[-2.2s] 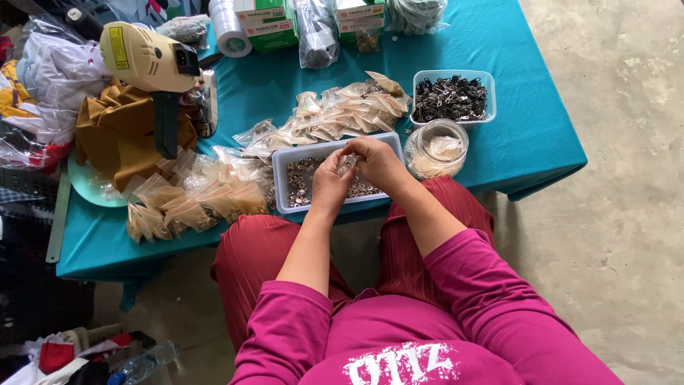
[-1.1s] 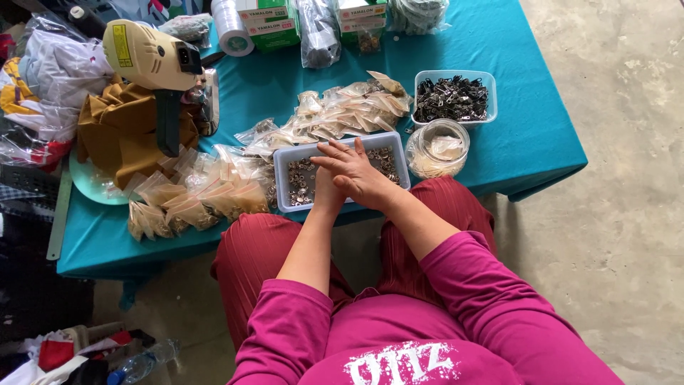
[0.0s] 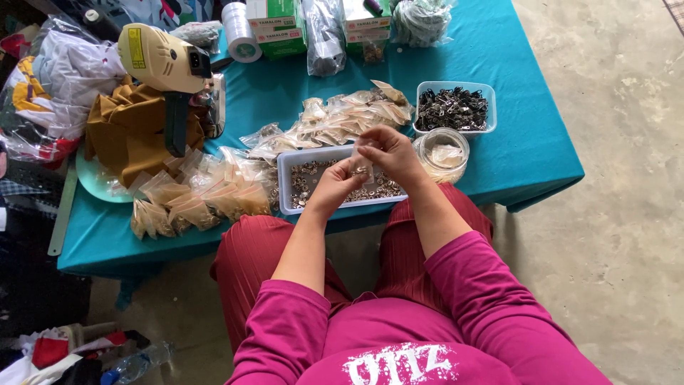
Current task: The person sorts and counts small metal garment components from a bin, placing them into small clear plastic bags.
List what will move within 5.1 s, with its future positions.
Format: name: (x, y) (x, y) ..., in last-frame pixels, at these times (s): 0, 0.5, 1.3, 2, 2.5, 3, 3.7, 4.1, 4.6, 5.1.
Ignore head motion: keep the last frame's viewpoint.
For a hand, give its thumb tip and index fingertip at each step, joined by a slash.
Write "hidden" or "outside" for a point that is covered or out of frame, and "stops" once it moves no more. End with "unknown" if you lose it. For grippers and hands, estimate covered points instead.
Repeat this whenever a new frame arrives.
small clear plastic bag: (362, 169) (356, 160) (301, 123) hidden hidden hidden hidden hidden hidden hidden
small clear plastic bag: hidden hidden hidden hidden hidden (432, 144) (354, 149) (360, 162) (355, 172) (354, 177)
left hand: (373, 176)/(372, 162) (370, 177)/(369, 163) (366, 166)/(330, 129) (344, 158)/(322, 135) (349, 166)/(332, 143) (359, 168)/(343, 143) (340, 156)/(346, 149) (349, 163)/(354, 160) (357, 163)/(354, 167) (356, 171)/(351, 175)
right hand: (357, 148)/(359, 131) (360, 148)/(360, 146) (299, 119)/(293, 115) (436, 142)/(431, 138) (426, 164)/(425, 153) (438, 148)/(437, 142) (375, 149)/(378, 141) (372, 139)/(363, 137) (364, 157)/(366, 137) (359, 172)/(353, 167)

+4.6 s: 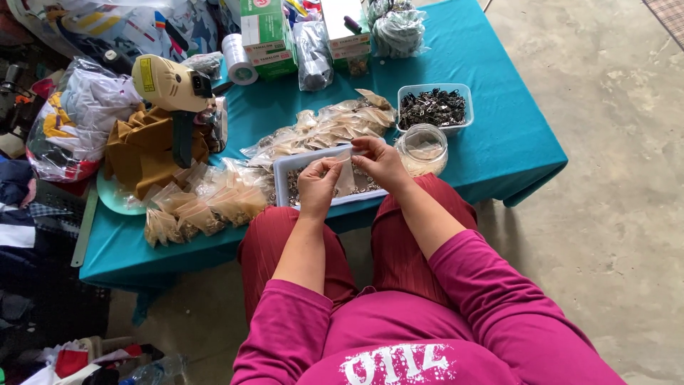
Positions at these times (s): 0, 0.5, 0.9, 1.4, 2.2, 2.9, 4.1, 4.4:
small clear plastic bag: (343, 172) (343, 178) hidden hidden (343, 206) (344, 183) (334, 160) (333, 160)
left hand: (344, 164)/(341, 168) (345, 173)/(341, 177) (352, 175)/(357, 176) (355, 180)/(358, 194) (361, 185)/(366, 185) (331, 162)/(334, 153) (310, 153)/(319, 144) (320, 157)/(330, 138)
right hand: (351, 158)/(351, 140) (346, 172)/(340, 168) (352, 173)/(348, 179) (363, 155)/(344, 197) (347, 186)/(348, 195) (363, 160)/(359, 148) (349, 167)/(347, 173) (344, 177)/(340, 182)

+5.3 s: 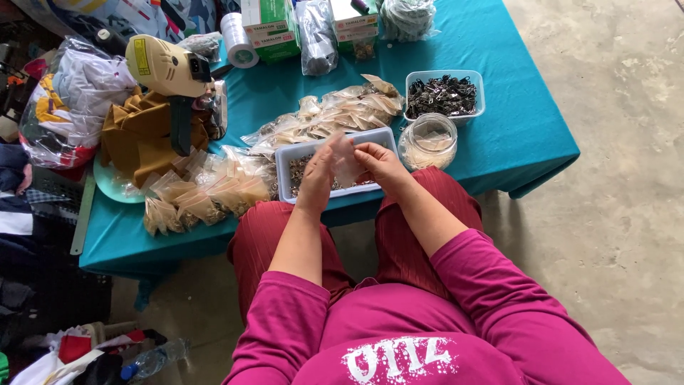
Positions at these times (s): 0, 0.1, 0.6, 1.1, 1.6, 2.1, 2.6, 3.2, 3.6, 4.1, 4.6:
small clear plastic bag: (344, 159) (346, 160) (341, 165) (346, 169) (308, 147) (277, 136) (294, 135) (310, 139) (323, 148) (322, 154) (326, 157)
left hand: (328, 148)/(339, 130) (332, 152)/(344, 131) (350, 167)/(345, 142) (359, 176)/(353, 157) (319, 143)/(308, 126) (280, 133)/(260, 123) (300, 134)/(278, 122) (325, 143)/(304, 124) (339, 157)/(317, 130) (332, 161)/(318, 144) (336, 163)/(325, 148)
right hand: (354, 152)/(350, 151) (356, 154)/(352, 155) (353, 160)/(350, 152) (354, 164)/(344, 161) (346, 150)/(337, 145) (327, 175)/(329, 174) (306, 191)/(328, 194) (343, 188)/(349, 173) (353, 186)/(351, 181) (350, 172)/(343, 162) (353, 156)/(349, 142)

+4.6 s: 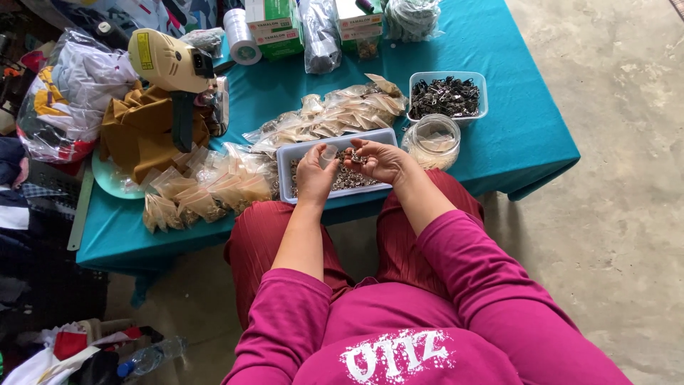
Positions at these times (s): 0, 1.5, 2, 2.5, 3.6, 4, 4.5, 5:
small clear plastic bag: (328, 155) (340, 163) stops
left hand: (338, 162)/(327, 146) (349, 168)/(343, 153) stops

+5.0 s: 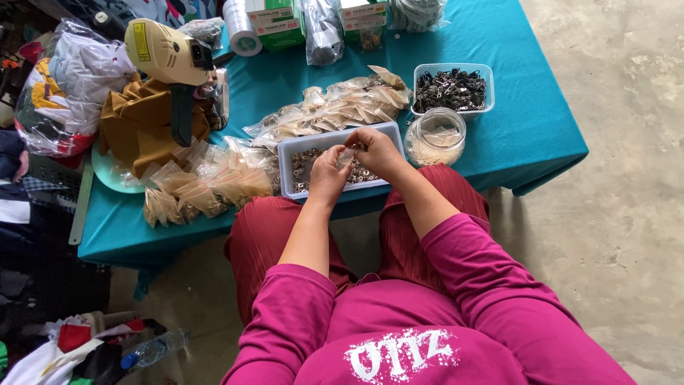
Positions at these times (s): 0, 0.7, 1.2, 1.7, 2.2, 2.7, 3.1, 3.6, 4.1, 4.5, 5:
small clear plastic bag: (345, 158) (345, 158) (342, 160) (337, 150) (327, 149) (330, 151) (341, 154) (341, 155) (341, 153) (341, 153) (326, 144)
pinch of small metal components: hidden hidden hidden hidden hidden (349, 165) (352, 140) (348, 142) (346, 142) (347, 143) hidden
left hand: (351, 166)/(346, 149) (351, 165)/(345, 149) (352, 163)/(347, 147) (343, 157)/(335, 141) (336, 153)/(325, 138) (339, 155)/(327, 139) (348, 161)/(339, 143) (349, 161)/(342, 144) (348, 160)/(342, 143) (348, 160)/(342, 143) (336, 146)/(325, 131)
right hand: (355, 153)/(344, 144) (355, 149)/(342, 144) (341, 143)/(330, 133) (351, 141)/(346, 135) (351, 185)/(351, 176) (353, 172)/(345, 166) (352, 143)/(352, 131) (348, 144)/(346, 132) (348, 146)/(343, 136) (350, 146)/(343, 137) (361, 160)/(354, 158)

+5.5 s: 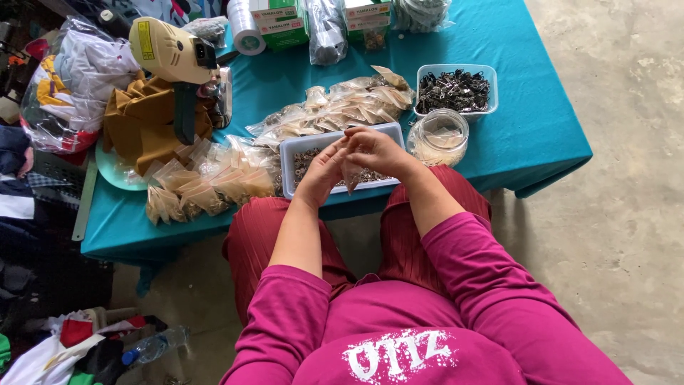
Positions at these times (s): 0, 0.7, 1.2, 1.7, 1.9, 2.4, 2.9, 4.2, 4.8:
small clear plastic bag: (351, 171) (366, 158) (319, 77) (321, 94) stops
small clear plastic bag: hidden hidden hidden hidden hidden hidden (438, 144) (363, 190) (373, 201)
left hand: (347, 150)/(349, 135) (370, 176)/(376, 162) (348, 150)/(322, 120) (366, 161)/(346, 133) (363, 159)/(347, 140) (360, 168)/(355, 153) (355, 177)/(354, 163) (352, 170)/(360, 167) (376, 185)/(379, 184)
right hand: (349, 155)/(347, 152) (363, 149)/(361, 146) (321, 70)/(319, 62) (358, 96)/(351, 89) (415, 115)/(410, 110) (429, 140)/(425, 139) (431, 145)/(426, 141) (373, 198)/(372, 194) (379, 174)/(377, 172)

